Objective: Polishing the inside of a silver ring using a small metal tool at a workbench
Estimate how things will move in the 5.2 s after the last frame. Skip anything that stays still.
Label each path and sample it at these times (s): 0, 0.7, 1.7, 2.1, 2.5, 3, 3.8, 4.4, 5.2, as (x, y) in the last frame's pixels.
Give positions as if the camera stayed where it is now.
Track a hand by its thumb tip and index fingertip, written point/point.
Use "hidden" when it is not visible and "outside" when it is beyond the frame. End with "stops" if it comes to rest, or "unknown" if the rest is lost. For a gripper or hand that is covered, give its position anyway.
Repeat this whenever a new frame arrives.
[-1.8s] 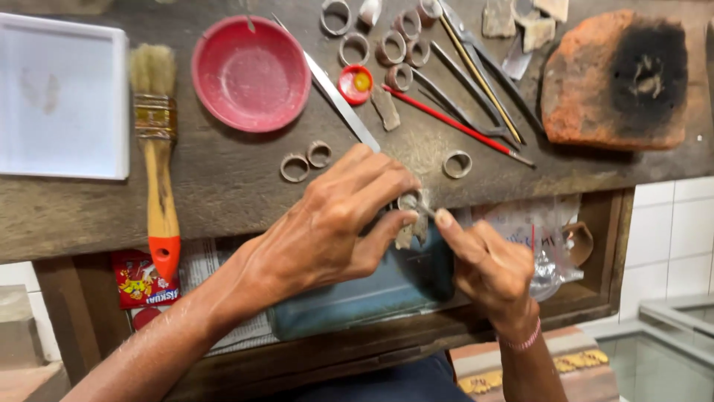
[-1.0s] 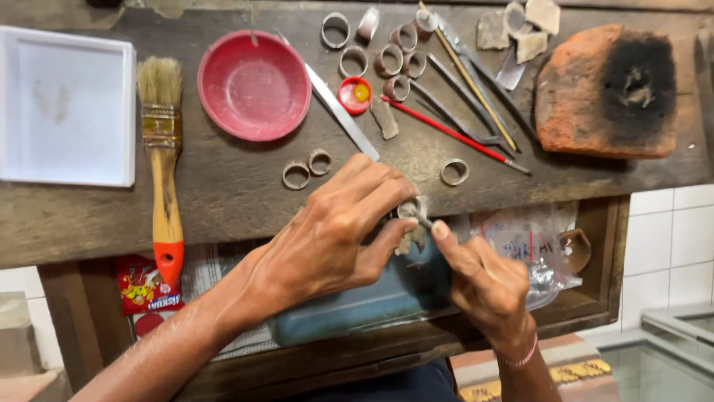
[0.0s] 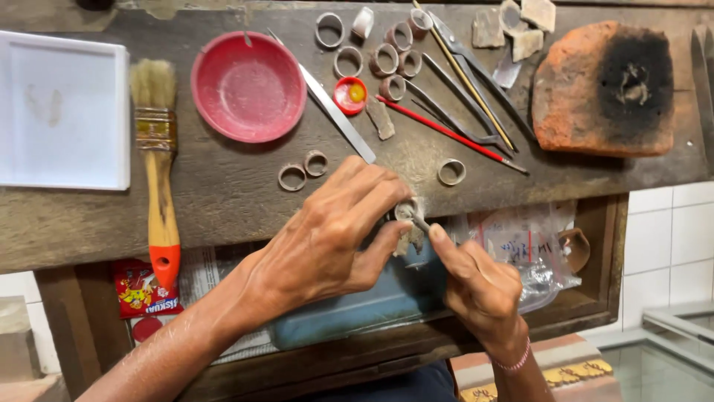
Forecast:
silver ring: (405, 211) (408, 213) (409, 213) (427, 253) (430, 257) (432, 261) (437, 278) (429, 261) (426, 258)
small metal file: (422, 224) (421, 216) (469, 214) (465, 251) (460, 264) (458, 269) (481, 273) (454, 239) (445, 239)
left hand: (406, 219)/(405, 207) (412, 220)/(409, 203) (416, 227)/(409, 204) (435, 280)/(443, 240) (431, 287)/(444, 245) (426, 284)/(439, 249) (436, 307)/(445, 257) (431, 289)/(443, 252) (430, 288)/(442, 247)
right hand: (454, 252)/(438, 231) (455, 242)/(437, 222) (478, 246)/(483, 219) (441, 262)/(446, 243) (441, 268)/(443, 255) (443, 278)/(444, 260) (460, 271)/(457, 264) (445, 252)/(439, 235) (443, 255)/(439, 237)

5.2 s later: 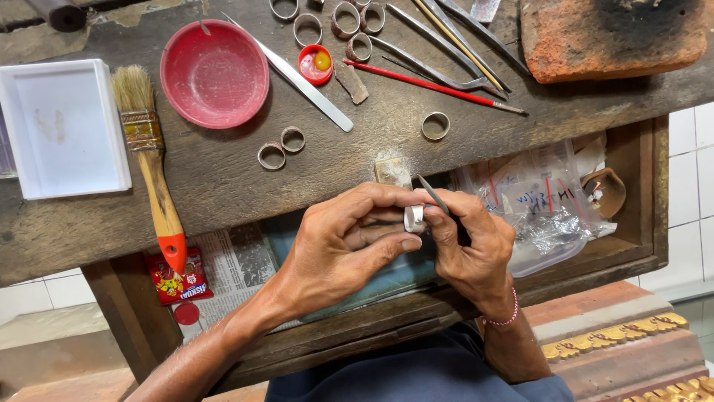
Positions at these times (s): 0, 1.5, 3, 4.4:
silver ring: (414, 219) (384, 198) (378, 167) (380, 164)
small metal file: (436, 198) (435, 187) (404, 187) (410, 187)
left hand: (414, 246)/(421, 205) (389, 214)/(391, 182) (386, 178)/(384, 150) (386, 172)/(387, 148)
right hand: (435, 214)/(431, 196) (443, 213)/(435, 184) (445, 218)/(421, 192) (463, 205)/(427, 189)

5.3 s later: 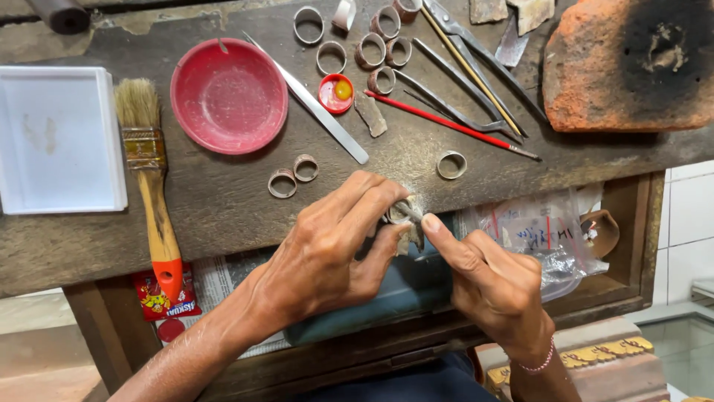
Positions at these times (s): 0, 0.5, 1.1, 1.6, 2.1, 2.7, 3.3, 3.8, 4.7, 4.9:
right hand: (462, 243)/(433, 222) (465, 251)/(436, 230) (462, 243)/(433, 224) (463, 244)/(437, 226) (460, 246)/(442, 227) (477, 235)/(438, 219) (459, 255)/(441, 234) (454, 259)/(437, 232) (465, 255)/(440, 234) (464, 259)/(440, 235)

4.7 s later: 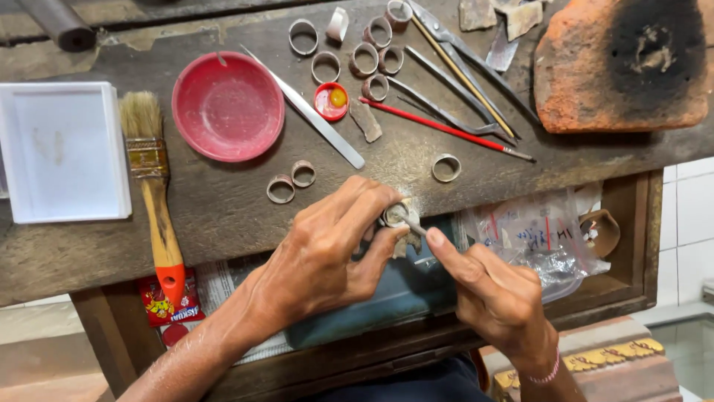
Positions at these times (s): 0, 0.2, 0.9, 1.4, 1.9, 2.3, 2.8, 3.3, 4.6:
right hand: (462, 256)/(436, 235) (460, 259)/(436, 236) (455, 242)/(425, 222) (452, 246)/(430, 225) (457, 251)/(433, 231) (446, 251)/(430, 225) (459, 243)/(432, 226) (457, 242)/(430, 224) (465, 255)/(436, 238)

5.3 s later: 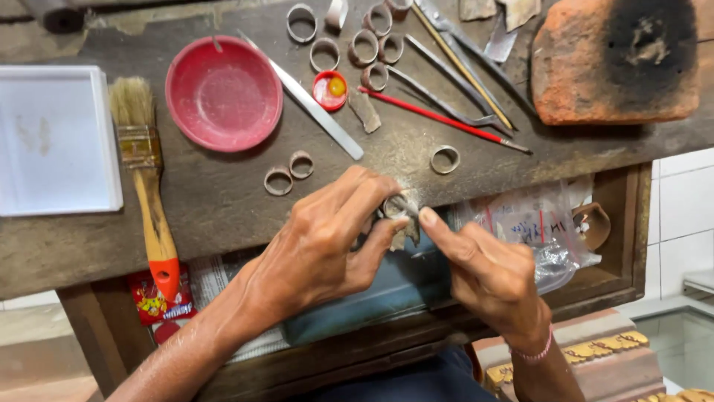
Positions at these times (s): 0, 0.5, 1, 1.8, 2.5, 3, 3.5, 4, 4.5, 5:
small metal file: (412, 210) (410, 208) (415, 219) (414, 214) (413, 220) (415, 220) (416, 223) (416, 224) (412, 213) (413, 205)
right hand: (448, 239)/(429, 215) (448, 232)/(427, 213) (456, 246)/(434, 226) (453, 240)/(431, 220) (460, 251)/(432, 228) (458, 249)/(433, 226) (460, 258)/(434, 231) (458, 258)/(434, 233) (450, 247)/(431, 221) (453, 238)/(432, 213)

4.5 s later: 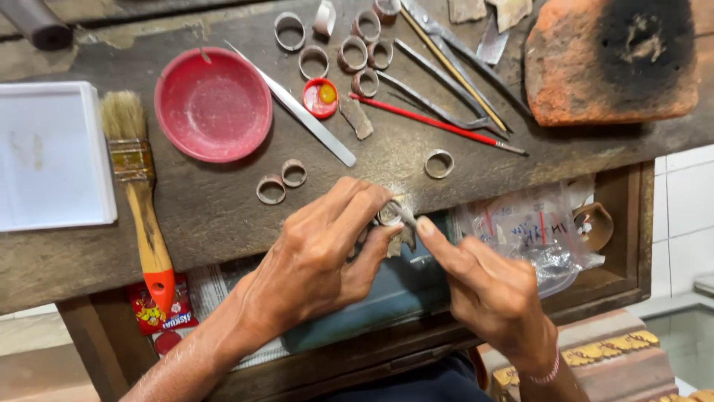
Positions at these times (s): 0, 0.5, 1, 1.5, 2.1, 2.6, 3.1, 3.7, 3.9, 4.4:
silver ring: (388, 213) (388, 212) (387, 216) (405, 264) (419, 254) (409, 261) (404, 254) (384, 245) (384, 276) (389, 297)
small metal file: (408, 219) (408, 211) (408, 211) (438, 248) (451, 248) (457, 241) (476, 250) (424, 227) (443, 219) (414, 203)
left hand: (394, 222)/(391, 204) (396, 221)/(392, 205) (396, 227)/(390, 205) (404, 298)/(425, 261) (406, 299)/(429, 248) (409, 285)/(424, 241) (402, 281)/(419, 235) (383, 274)/(399, 219) (386, 309)/(401, 259) (385, 320)/(394, 284)
right hand: (447, 252)/(426, 227) (450, 244)/(428, 219) (453, 242)/(424, 220) (431, 266)/(435, 243) (425, 264)/(434, 260) (445, 263)/(433, 249) (469, 262)/(457, 237) (434, 247)/(429, 230) (451, 248)/(447, 223) (433, 204)/(433, 190)

